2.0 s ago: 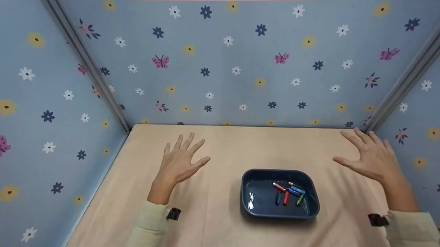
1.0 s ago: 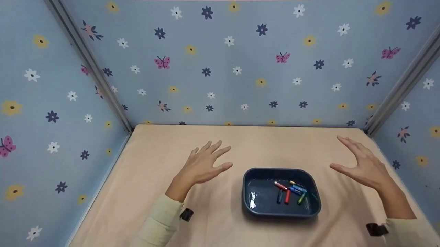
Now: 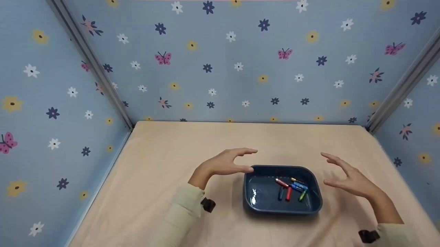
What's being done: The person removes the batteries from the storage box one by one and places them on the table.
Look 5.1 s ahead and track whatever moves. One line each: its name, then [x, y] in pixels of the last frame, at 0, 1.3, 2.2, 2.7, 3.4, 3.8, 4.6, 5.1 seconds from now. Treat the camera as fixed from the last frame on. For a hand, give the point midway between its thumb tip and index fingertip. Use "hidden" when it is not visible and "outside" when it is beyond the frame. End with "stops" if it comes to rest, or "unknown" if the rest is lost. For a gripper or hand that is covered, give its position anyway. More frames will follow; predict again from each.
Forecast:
left hand: [250, 157] [262, 166] [270, 177] [273, 182] [277, 185] [279, 188] [280, 191] [280, 192]
right hand: [317, 164] [310, 179] [309, 183] stops

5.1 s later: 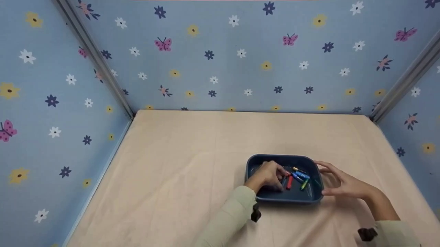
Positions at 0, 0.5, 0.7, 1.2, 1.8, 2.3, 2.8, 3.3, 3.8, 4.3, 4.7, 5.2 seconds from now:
blue and black battery: [283, 182] [283, 182] [283, 182] [284, 179] [279, 172] [267, 163] [254, 158] [236, 154] [232, 157] [224, 161] [227, 165] [227, 168]
left hand: [281, 181] [279, 180] [279, 180] [281, 177] [274, 169] [262, 162] [250, 156] [233, 151] [228, 154] [219, 159] [222, 163] [223, 165]

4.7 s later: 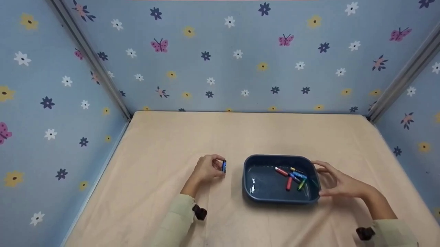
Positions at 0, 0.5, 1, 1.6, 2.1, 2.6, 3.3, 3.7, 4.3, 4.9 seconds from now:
left hand: [220, 164] [220, 166] [219, 163] [225, 155] [239, 158] [254, 162] [269, 170] [273, 169] [274, 170] [275, 174]

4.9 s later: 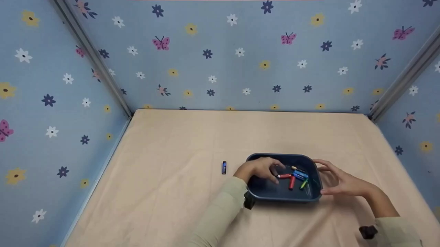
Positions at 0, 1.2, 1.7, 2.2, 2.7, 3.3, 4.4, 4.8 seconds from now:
red battery with white tip: [285, 176] [286, 178] [284, 178] [283, 179] [281, 180] [281, 180] [284, 169] [283, 167]

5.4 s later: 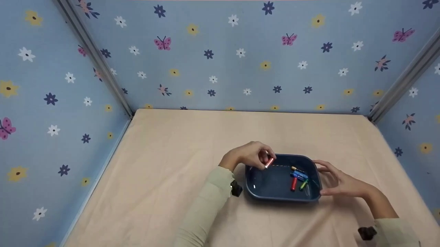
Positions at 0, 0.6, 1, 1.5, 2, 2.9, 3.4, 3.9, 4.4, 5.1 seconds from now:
red battery with white tip: [269, 163] [251, 157] [237, 157] [224, 160] [221, 164] stops
left hand: [264, 160] [246, 156] [232, 156] [218, 158] [217, 162] [215, 165] [215, 162] [216, 162] [216, 162] [218, 150]

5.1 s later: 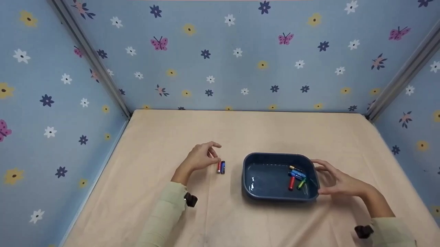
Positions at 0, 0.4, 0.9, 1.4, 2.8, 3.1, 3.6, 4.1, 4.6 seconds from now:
left hand: [216, 150] [220, 149] [231, 152] [246, 156] [277, 168] [282, 169] [286, 171] [287, 175] [288, 176]

